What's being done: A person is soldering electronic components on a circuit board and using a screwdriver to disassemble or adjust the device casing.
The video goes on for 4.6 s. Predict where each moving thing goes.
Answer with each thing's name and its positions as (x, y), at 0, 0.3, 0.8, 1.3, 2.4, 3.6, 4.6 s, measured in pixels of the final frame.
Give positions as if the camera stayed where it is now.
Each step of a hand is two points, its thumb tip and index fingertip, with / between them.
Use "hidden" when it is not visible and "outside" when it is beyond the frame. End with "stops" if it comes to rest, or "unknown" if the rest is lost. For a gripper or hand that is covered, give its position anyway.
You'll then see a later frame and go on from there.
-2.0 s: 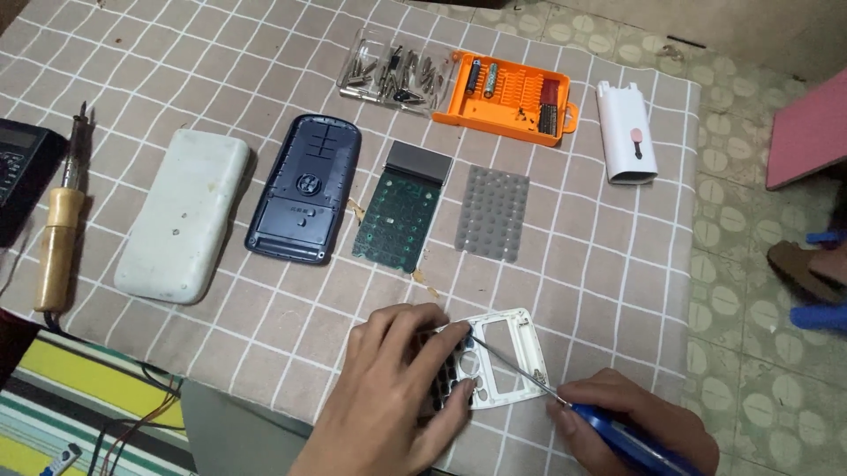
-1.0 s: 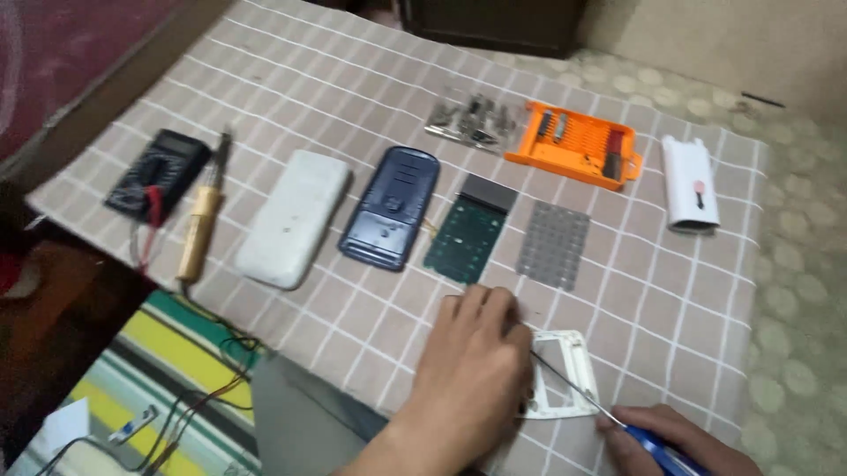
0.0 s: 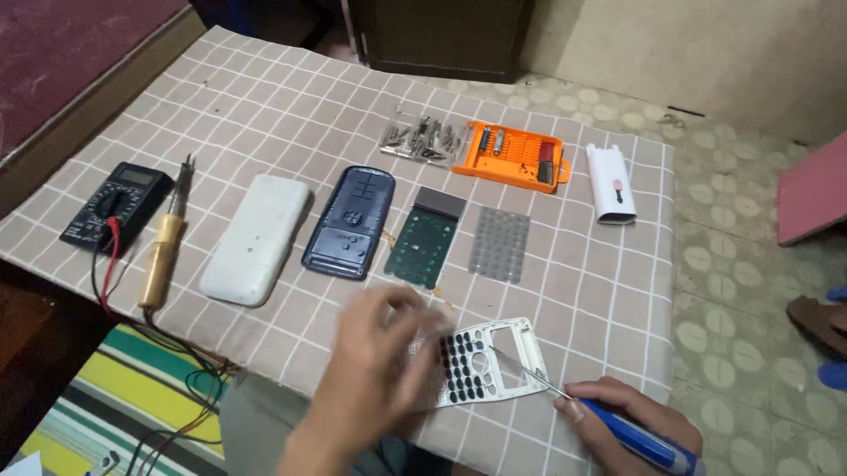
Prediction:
blue-handled screwdriver: (598, 413) (582, 414) (567, 420) (582, 411) (562, 411) stops
left hand: (433, 337)/(434, 310) (473, 361)/(478, 339) (475, 361)/(480, 337) (476, 351)/(473, 344) (457, 362)/(460, 330) (463, 355)/(467, 331) (425, 320)/(433, 292)
right hand: (567, 399)/(563, 388) (549, 406)/(549, 397) (534, 408)/(532, 401) (560, 414)/(556, 391) (534, 397)/(535, 390) (534, 402)/(531, 389) (550, 438)/(538, 383)

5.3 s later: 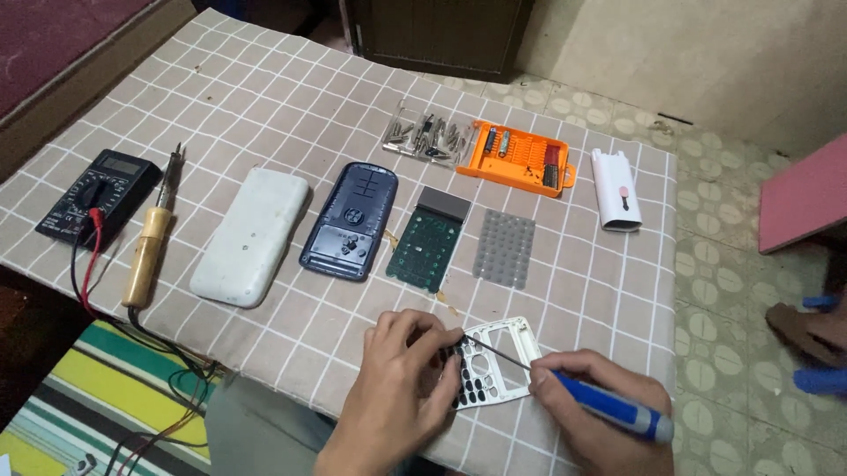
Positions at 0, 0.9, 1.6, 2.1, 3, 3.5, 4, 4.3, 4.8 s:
blue-handled screwdriver: (569, 383) (602, 365) (608, 363) (613, 450) (609, 464) (611, 465) (615, 453) (613, 445) (593, 449)
left hand: (459, 363)/(463, 335) (476, 364)/(471, 346) (370, 259)/(362, 250) (426, 344)/(429, 314) (485, 417)/(490, 382) (492, 415)/(487, 384) (492, 420)/(489, 402) (425, 336)/(419, 326) (390, 292)/(385, 274)
right hand: (537, 371)/(536, 370) (577, 347)/(566, 357) (584, 343)/(573, 351) (581, 423)/(572, 430) (575, 442)/(572, 452) (578, 438)/(575, 453) (606, 434)/(591, 447) (601, 423)/(593, 445) (568, 428)/(559, 432)

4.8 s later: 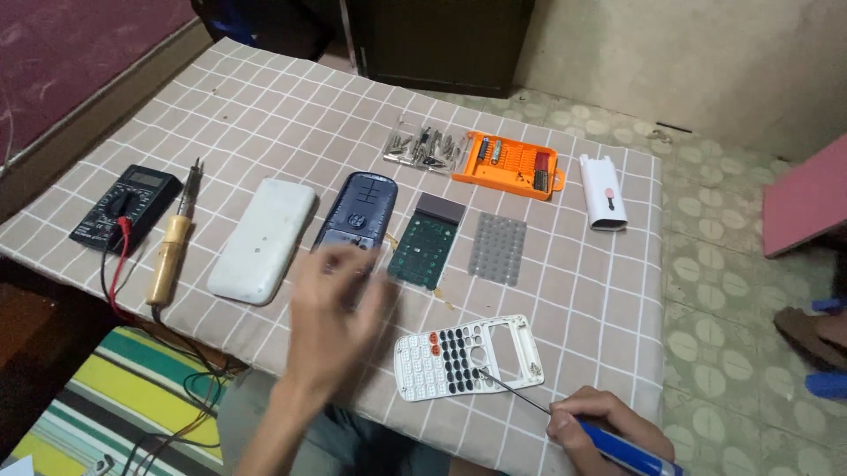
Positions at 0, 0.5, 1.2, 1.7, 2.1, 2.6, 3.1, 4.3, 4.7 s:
blue-handled screwdriver: (580, 428) (563, 410) (588, 421) (595, 432) (599, 426) (598, 434) (570, 444) (587, 440) (591, 438)
left hand: (389, 285)/(385, 270) (476, 389)/(480, 363) (479, 383)/(477, 366) (468, 380)/(463, 368) (358, 271)/(356, 269) (407, 336)/(405, 306) (461, 400)/(466, 371) (473, 389)/(465, 380) (374, 278)/(367, 261)
right hand: (556, 409)/(548, 414) (556, 403)/(546, 408) (572, 397)/(560, 409) (587, 397)/(569, 413) (588, 396)/(567, 417) (580, 403)/(564, 424) (551, 421)/(549, 453) (572, 410)/(561, 439) (570, 411)/(560, 432)

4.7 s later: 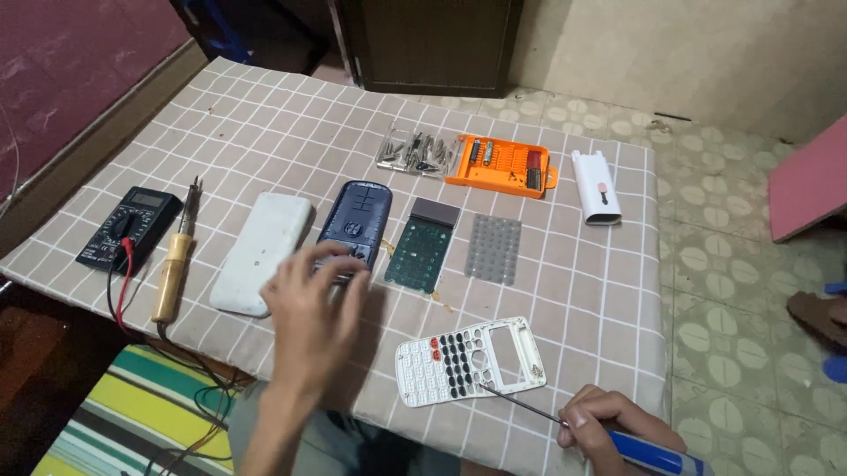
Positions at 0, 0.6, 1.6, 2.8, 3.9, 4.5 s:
blue-handled screwdriver: (593, 432) (573, 427) (574, 433) (594, 426) (573, 419) (589, 412)
left hand: (372, 284)/(364, 267) (453, 387)/(459, 362) (465, 384)/(460, 371) (355, 271)/(353, 262) (472, 375)/(466, 358) (384, 290)/(381, 279)
right hand: (571, 406)/(562, 428) (546, 408)/(539, 422) (551, 410)/(546, 428) (570, 398)/(558, 413) (545, 395)/(538, 408) (565, 389)/(553, 405)

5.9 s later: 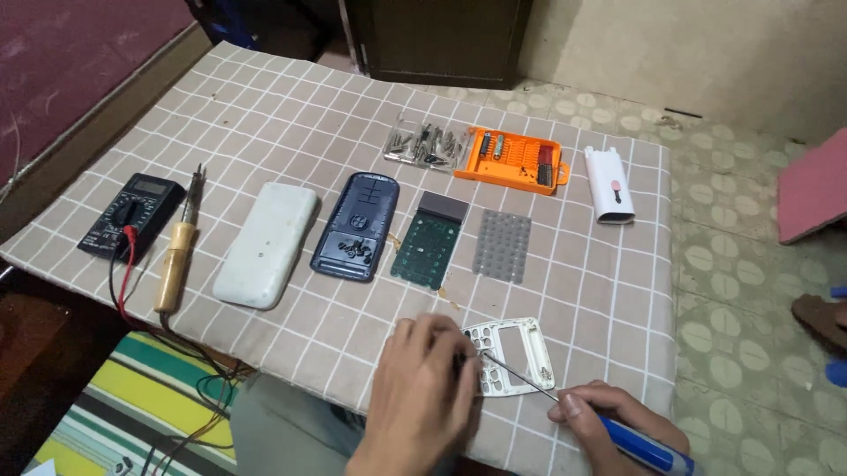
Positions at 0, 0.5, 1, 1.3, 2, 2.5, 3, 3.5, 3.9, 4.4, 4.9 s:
blue-handled screwdriver: (589, 418) (583, 416) (565, 410) (571, 409) (593, 411) (572, 391) (571, 397) (577, 402) (593, 406) (593, 403) (566, 399)
left hand: (473, 358)/(466, 350) (363, 262)/(360, 246) (463, 354)/(471, 331) (473, 362)/(478, 339) (364, 258)/(358, 249) (456, 341)/(464, 318) (463, 347)/(471, 326) (475, 348)/(473, 332) (475, 340)/(463, 330) (339, 252)/(337, 253) (443, 339)/(449, 323)
right hand: (567, 391)/(554, 400) (551, 394)/(545, 395) (529, 397)/(529, 393) (538, 392)/(535, 393) (562, 381)/(553, 387) (540, 371)/(538, 371) (539, 374)/(534, 376) (550, 375)/(537, 386) (574, 372)/(560, 378) (570, 372)/(558, 379) (536, 381)/(534, 383)

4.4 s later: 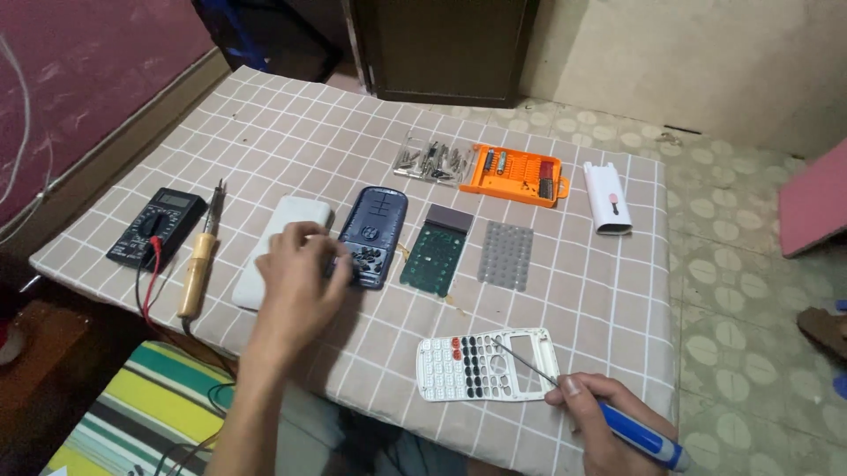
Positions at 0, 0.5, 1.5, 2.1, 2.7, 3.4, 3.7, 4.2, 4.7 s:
blue-handled screwdriver: (593, 403) (567, 401) (581, 405) (586, 410) (573, 407) (585, 408) (582, 413) (574, 412) (593, 415)
left hand: (351, 260)/(349, 262) (449, 342)/(455, 326) (466, 352)/(469, 342) (352, 255)/(349, 255) (470, 363)/(480, 338) (468, 348)/(467, 344) (353, 264)/(355, 258) (469, 373)/(476, 344) (479, 374)/(480, 358)
right hand: (571, 374)/(559, 381) (538, 384)/(537, 386) (556, 376)/(548, 383) (559, 377)/(550, 383) (543, 383)/(537, 392) (563, 382)/(548, 399) (556, 383)/(543, 399) (548, 386)/(539, 401) (575, 386)/(561, 399)

